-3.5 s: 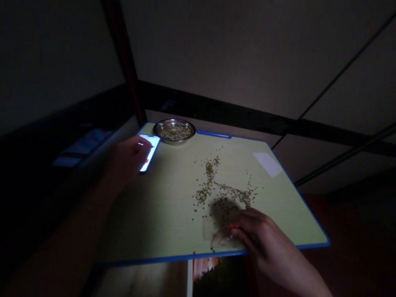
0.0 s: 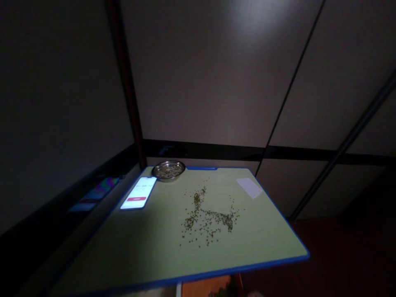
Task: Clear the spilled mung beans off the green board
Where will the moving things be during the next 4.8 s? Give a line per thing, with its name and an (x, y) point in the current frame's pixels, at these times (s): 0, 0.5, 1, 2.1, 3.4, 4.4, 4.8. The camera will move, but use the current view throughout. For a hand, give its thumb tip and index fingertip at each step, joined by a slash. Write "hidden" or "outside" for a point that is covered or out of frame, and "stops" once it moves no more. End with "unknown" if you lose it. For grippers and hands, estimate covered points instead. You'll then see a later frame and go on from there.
clear plastic protractor: hidden hidden (245, 202) (188, 239) (211, 202) (232, 207) (230, 212)
spilled mung beans: (207, 216) (207, 216) (207, 216) (202, 209) (209, 203) stops

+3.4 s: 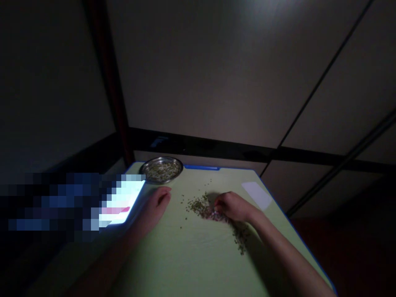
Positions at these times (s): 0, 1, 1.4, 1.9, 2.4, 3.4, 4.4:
clear plastic protractor: (214, 213) (242, 222) (241, 231) (224, 242) (221, 273) (231, 264) outside
right hand: (219, 210)/(216, 212) (246, 219)/(246, 222) (248, 231)/(248, 236) (235, 243)/(232, 249) (227, 264)/(224, 280) (242, 261)/(240, 273) outside

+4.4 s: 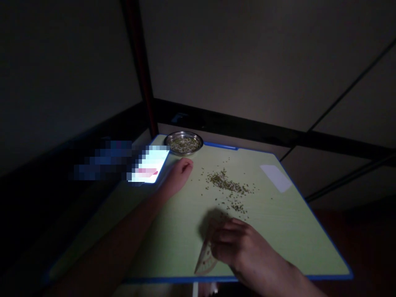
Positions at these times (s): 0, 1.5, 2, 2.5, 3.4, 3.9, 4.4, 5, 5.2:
clear plastic protractor: (206, 254) (217, 235) (214, 251) (223, 262) (254, 254) (228, 238) (234, 227) (247, 223) (248, 226)
left hand: (192, 165)/(193, 166) (192, 165)/(192, 166) (192, 165)/(192, 165) (193, 165)/(193, 165) (193, 166)/(192, 166) (192, 165)/(191, 166) (190, 165)/(190, 166) (191, 170)/(191, 167) (183, 176)/(184, 171)
right hand: (210, 258)/(216, 262) (230, 233)/(221, 238) (224, 244)/(219, 251) (236, 255)/(230, 265) (272, 265)/(261, 266) (240, 242)/(233, 242) (247, 232)/(240, 233) (259, 225)/(253, 228) (261, 226)/(256, 228)

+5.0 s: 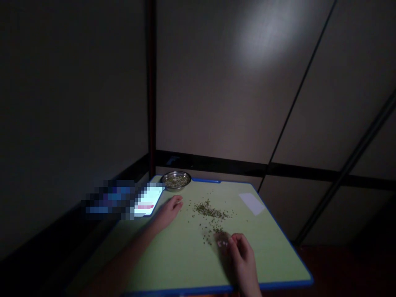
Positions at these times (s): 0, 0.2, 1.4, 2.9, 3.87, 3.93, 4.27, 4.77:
left hand: (181, 203)/(182, 201) (174, 209)/(176, 206) (176, 216)/(177, 215) outside outside outside (173, 236)/(175, 227) (177, 219)/(176, 211)
right hand: (231, 239)/(230, 246) (231, 239)/(231, 245) (235, 238)/(235, 243) outside outside outside (241, 260)/(237, 264) (246, 227)/(242, 224)

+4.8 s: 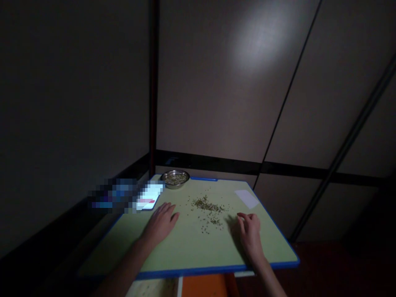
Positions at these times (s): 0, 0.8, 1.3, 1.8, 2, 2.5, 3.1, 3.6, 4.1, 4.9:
clear plastic protractor: hidden (226, 185) (203, 189) (195, 196) (178, 200) (202, 213) (210, 201) (216, 213) (212, 232) (205, 200)
spilled mung beans: (209, 209) (209, 209) (204, 207) (203, 212) (213, 210) (209, 220) (210, 217) (207, 221) (206, 220) (200, 217)
left hand: (177, 213)/(176, 206) (177, 215)/(175, 208) (176, 215)/(174, 210) (169, 214)/(172, 205) (167, 214)/(171, 205) (169, 214)/(173, 206) (168, 215)/(173, 207) (169, 215)/(173, 207) (168, 215)/(173, 206) (163, 214)/(167, 204)
right hand: (241, 217)/(237, 216) (229, 186)/(226, 185) (206, 192)/(205, 194) (202, 198)/(192, 197) (187, 200)/(180, 201) (210, 207)/(203, 210) (218, 202)/(215, 202) (221, 213)/(214, 214) (222, 232)/(215, 236) (212, 203)/(209, 205)

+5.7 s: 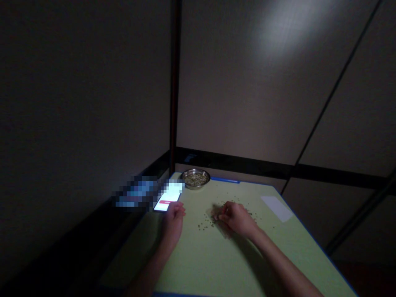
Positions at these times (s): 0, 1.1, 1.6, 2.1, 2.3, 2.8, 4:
clear plastic protractor: (217, 214) (228, 184) (211, 186) (218, 223) (229, 237) (273, 210) (231, 210)
spilled mung beans: (215, 218) (229, 215) (229, 215) (235, 208) (235, 212) (235, 221) (233, 231)
right hand: (222, 217)/(222, 218) (227, 185)/(228, 185) (212, 190)/(213, 186) (230, 224)/(221, 226) (241, 228)/(230, 232) (280, 216)/(274, 211) (236, 214)/(229, 214)

